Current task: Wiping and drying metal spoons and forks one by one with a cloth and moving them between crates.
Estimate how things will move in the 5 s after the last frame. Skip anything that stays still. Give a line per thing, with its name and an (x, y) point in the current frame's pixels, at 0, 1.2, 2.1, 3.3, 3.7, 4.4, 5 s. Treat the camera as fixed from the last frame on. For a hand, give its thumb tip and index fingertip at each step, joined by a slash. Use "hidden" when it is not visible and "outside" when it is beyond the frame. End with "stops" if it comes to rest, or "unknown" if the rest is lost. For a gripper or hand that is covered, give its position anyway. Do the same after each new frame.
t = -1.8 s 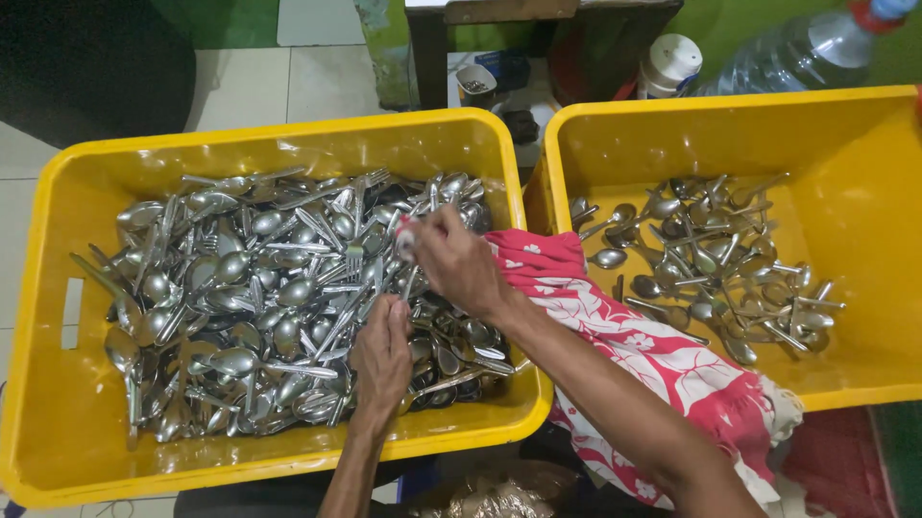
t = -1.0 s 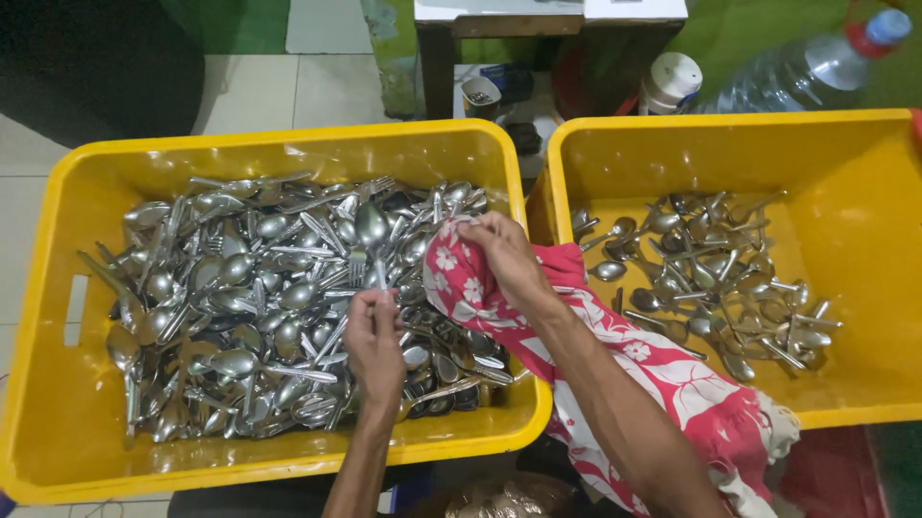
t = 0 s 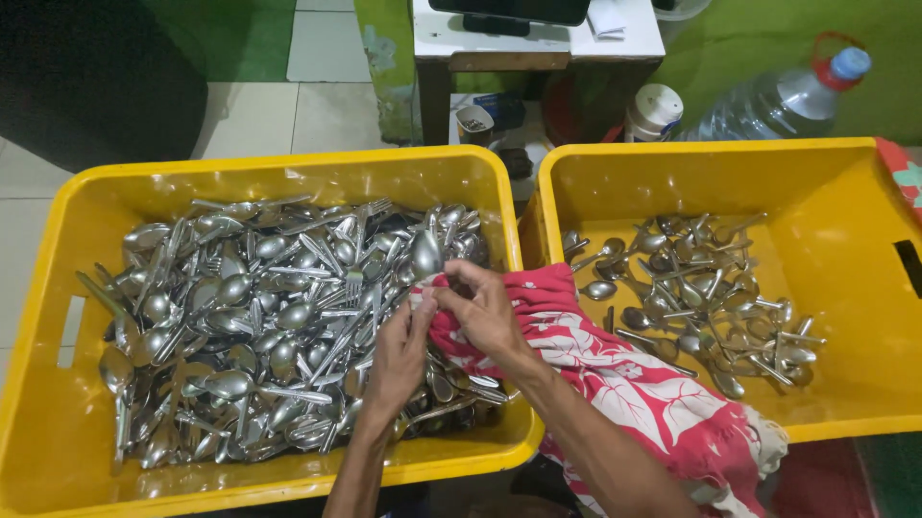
red and white floral cloth: (612, 374) (606, 378) (586, 372) (558, 378) (595, 388) (628, 405) (596, 411)
metal spoon: (425, 265) (445, 307) (479, 394) (509, 293) (457, 349) (515, 312) (551, 282)
left hand: (429, 307)/(441, 320) (397, 346)/(409, 333) (412, 311)/(418, 314) (418, 317)/(441, 322) (426, 310)/(444, 324) (509, 339)/(516, 365) (538, 414)/(556, 367)
right hand: (428, 293)/(430, 286) (463, 321)/(451, 312) (498, 395)/(492, 409) (542, 331)/(544, 340) (481, 382)/(481, 380) (517, 313)/(520, 299) (672, 359)/(558, 268)

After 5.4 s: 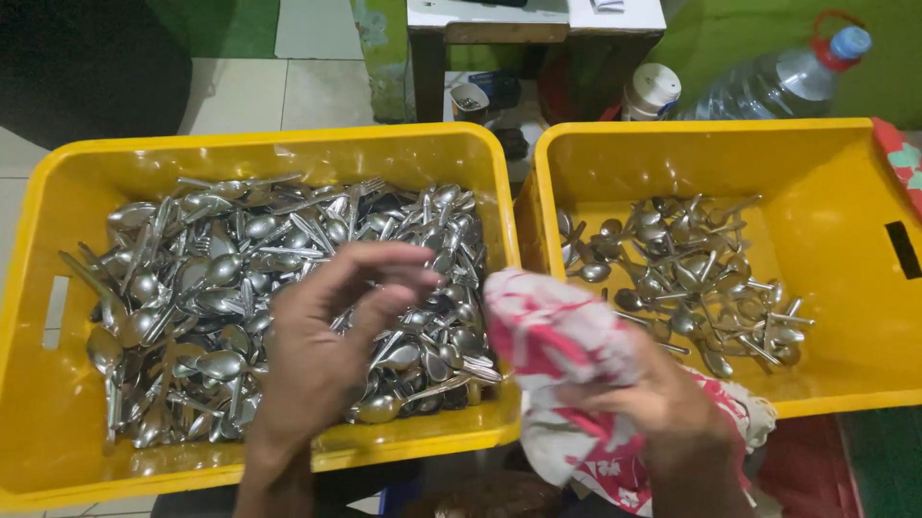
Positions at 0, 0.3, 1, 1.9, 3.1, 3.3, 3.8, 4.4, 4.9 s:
red and white floral cloth: (583, 388) (557, 306) (601, 350) (606, 354) (603, 361) (603, 351) (605, 360) (598, 361) (607, 364)
metal spoon: hidden hidden (280, 293) (386, 279) (388, 281) (369, 246) (399, 234) (390, 255) (441, 273)
left hand: (413, 290)/(430, 263) (358, 289)/(346, 287) (319, 305)/(306, 285) (380, 298)/(396, 313) (378, 303)/(389, 319) (362, 300)/(374, 310) (398, 293)/(402, 311) (397, 292)/(416, 291) (444, 315)/(462, 329)
right hand: (563, 403)/(544, 344) (486, 184)/(504, 140) (441, 232)/(440, 219) (410, 244)/(412, 243) (403, 250)/(397, 242) (400, 263)/(393, 259) (401, 264)/(409, 248) (414, 263)/(411, 251) (432, 228)/(435, 254)

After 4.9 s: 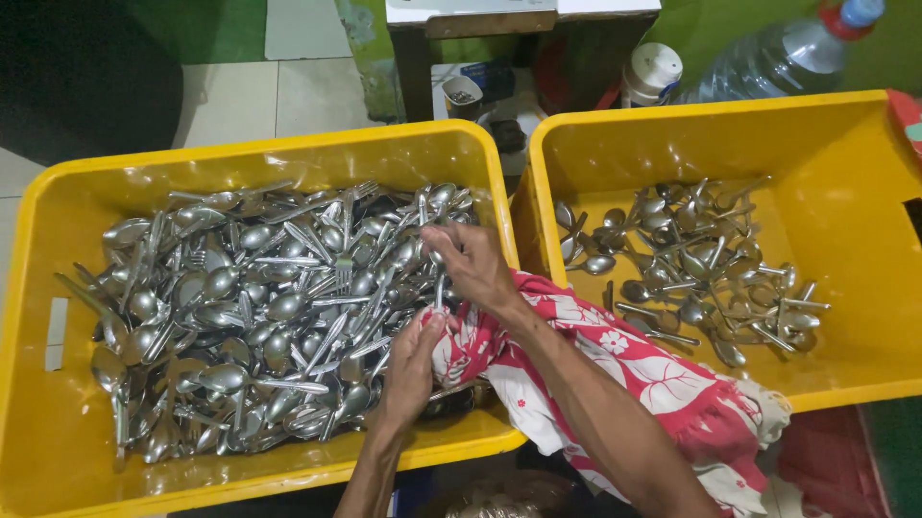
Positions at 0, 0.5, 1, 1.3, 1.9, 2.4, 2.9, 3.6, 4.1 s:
metal spoon: (439, 281) (402, 273) (392, 273) (411, 266) (429, 354) (462, 439) (359, 280) (385, 301) (352, 277)
left hand: (444, 323)/(463, 336) (376, 325)/(377, 318) (398, 301)/(398, 290) (386, 290)/(386, 310) (417, 336)/(434, 328) (405, 319)/(414, 314) (379, 319)/(416, 357) (380, 344)/(397, 364) (371, 326)/(395, 323)
right hand: (427, 236)/(432, 262) (411, 268)/(422, 228) (409, 313)/(389, 253) (447, 229)/(440, 241) (444, 362)/(427, 345) (466, 440)/(456, 428) (393, 365)/(393, 305) (432, 267)/(427, 254) (403, 312)/(415, 321)

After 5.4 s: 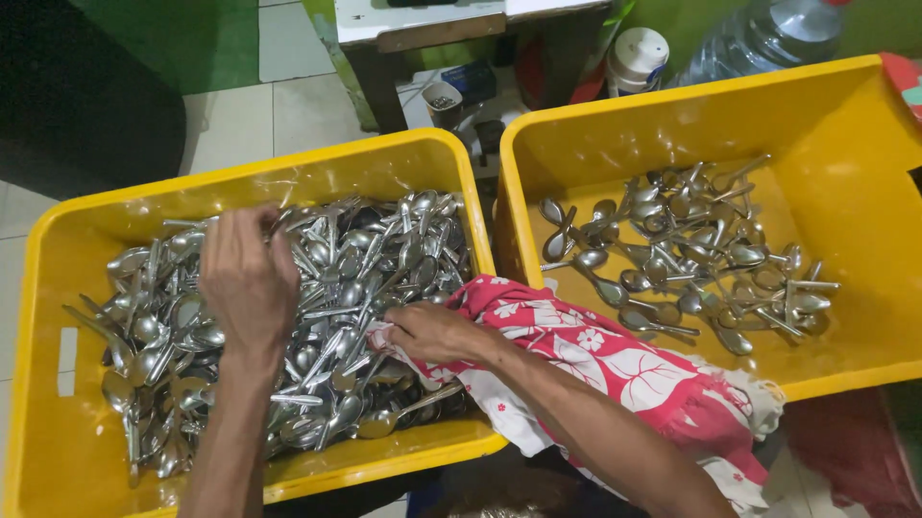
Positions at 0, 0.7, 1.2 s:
metal fork: (277, 223) (351, 307) (347, 313)
left hand: (282, 231)/(280, 232) (345, 324)/(355, 328) (291, 342)/(300, 350)
right hand: (397, 341)/(396, 344) (376, 285)/(365, 268) (408, 255)/(397, 246)

